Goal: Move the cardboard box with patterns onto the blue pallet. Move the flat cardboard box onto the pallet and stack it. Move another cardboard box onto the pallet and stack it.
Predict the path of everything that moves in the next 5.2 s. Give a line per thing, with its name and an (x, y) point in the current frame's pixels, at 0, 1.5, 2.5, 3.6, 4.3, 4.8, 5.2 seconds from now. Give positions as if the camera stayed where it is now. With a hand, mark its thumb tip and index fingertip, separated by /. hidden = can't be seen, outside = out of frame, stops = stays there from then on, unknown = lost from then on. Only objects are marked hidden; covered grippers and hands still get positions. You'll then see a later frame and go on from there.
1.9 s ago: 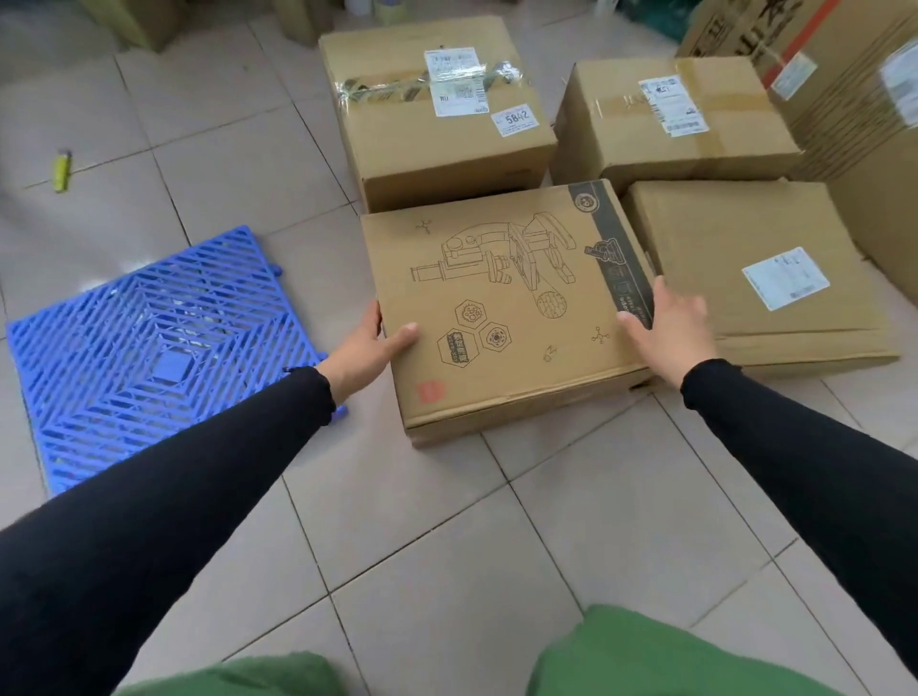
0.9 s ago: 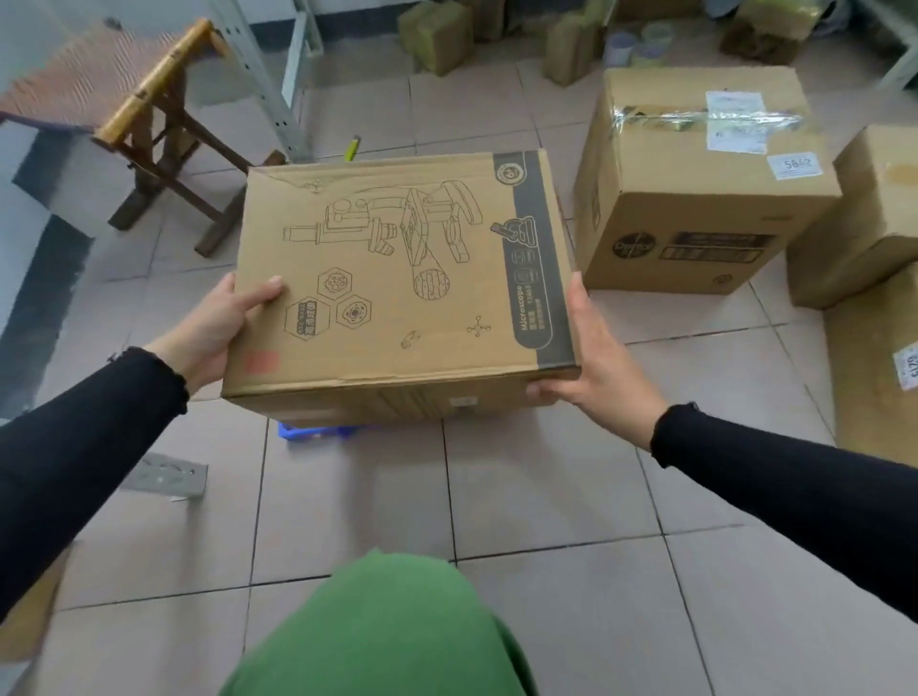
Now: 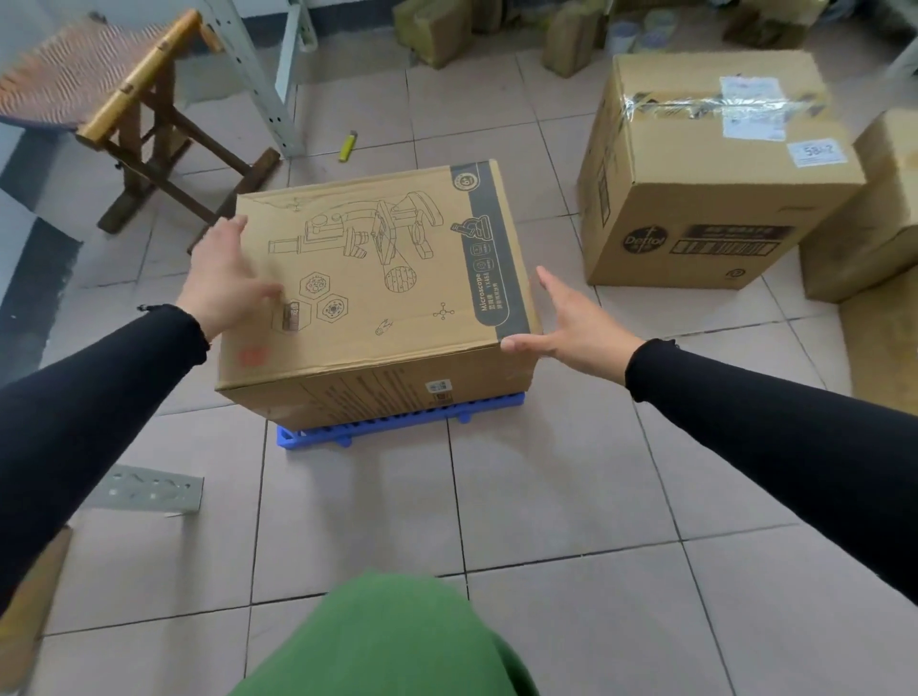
cardboard box with microscope drawing: (376, 294) (392, 356) stops
flat creased cardboard box: (884, 344) outside outside (355, 199) (373, 293) stops
cardboard box with brown tape: (868, 201) (868, 201) (868, 201) (868, 201) (868, 201) (868, 201) (857, 240)
left hand: (283, 291)/(248, 228) outside (648, 79)/outside (239, 195)/(179, 88) outside outside/(914, 196) outside/(876, 217)
right hand: (501, 344)/(534, 266) outside outside (559, 288)/(576, 187) outside outside outside

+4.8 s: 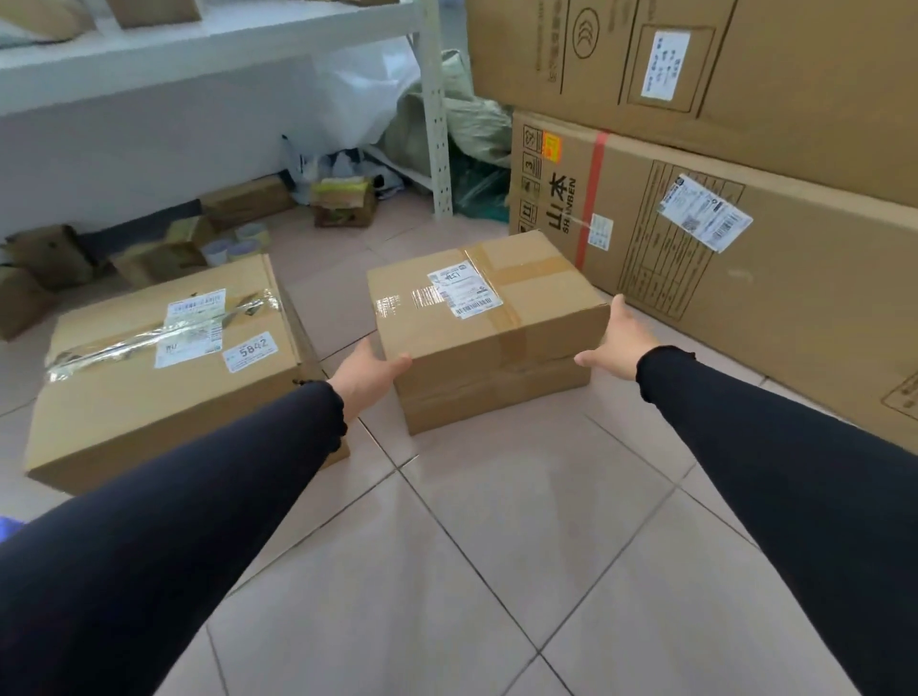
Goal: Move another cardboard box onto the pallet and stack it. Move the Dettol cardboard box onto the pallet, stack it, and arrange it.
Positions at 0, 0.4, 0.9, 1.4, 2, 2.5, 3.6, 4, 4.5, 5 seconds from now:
cardboard box with brown tape: (488, 327) (484, 334) (421, 198) outside outside outside stops
Dettol cardboard box: (172, 373) (172, 373) (172, 373) (172, 373) (172, 373) (172, 373) (172, 373) (192, 399) (128, 326) hidden
left hand: (408, 354)/(377, 344) (403, 353)/(385, 361) (231, 214)/(238, 209) unknown
right hand: (578, 354)/(622, 291) (569, 341)/(609, 309) (515, 195)/(581, 166) unknown

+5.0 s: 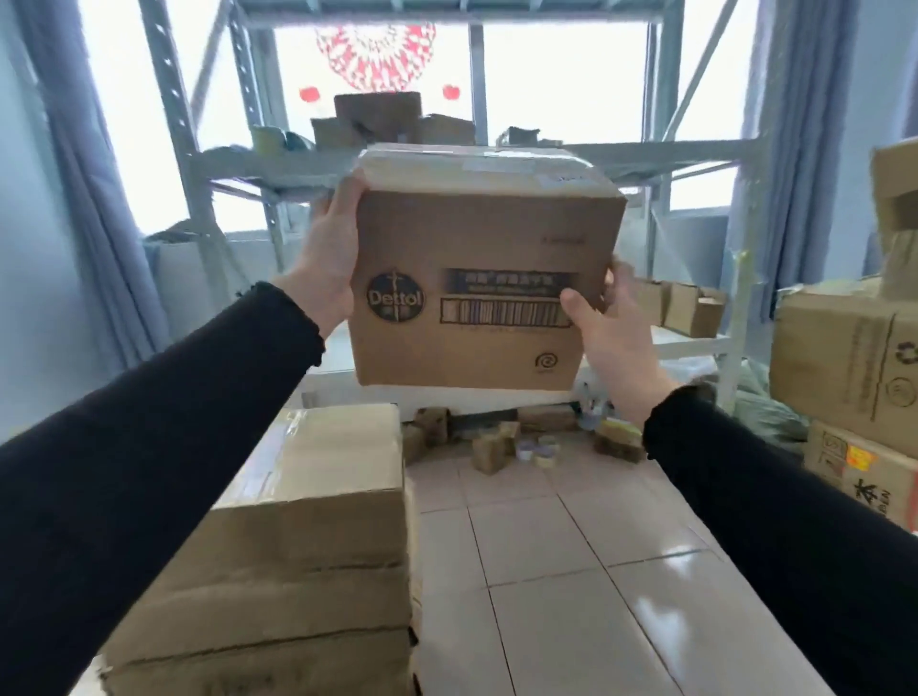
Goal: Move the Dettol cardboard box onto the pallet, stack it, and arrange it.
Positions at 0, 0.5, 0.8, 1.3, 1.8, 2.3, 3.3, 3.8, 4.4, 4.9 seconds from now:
flat creased cardboard box: (265, 664) (265, 664) (265, 664) (265, 664) (265, 664) (265, 664) (265, 664) (265, 664) (269, 686) (271, 687)
Dettol cardboard box: (480, 268) (244, 344) (239, 366) (253, 366) (268, 356) (271, 347) (273, 430) stops
left hand: (369, 176)/(369, 196) (53, 224)/(95, 263) (48, 254)/(105, 276) (98, 466)/(103, 438) (142, 507)/(137, 484) (140, 509)/(116, 467) (158, 659)/(150, 624) outside/(120, 666) outside outside
right hand: (569, 288)/(589, 258) (343, 325)/(359, 284) (331, 354)/(347, 312) (334, 463)/(377, 405) (348, 482)/(376, 436) (349, 485)/(378, 439) (380, 617)/(390, 570) (370, 679)/(438, 593) (384, 693)/(387, 642) outside/(390, 653)

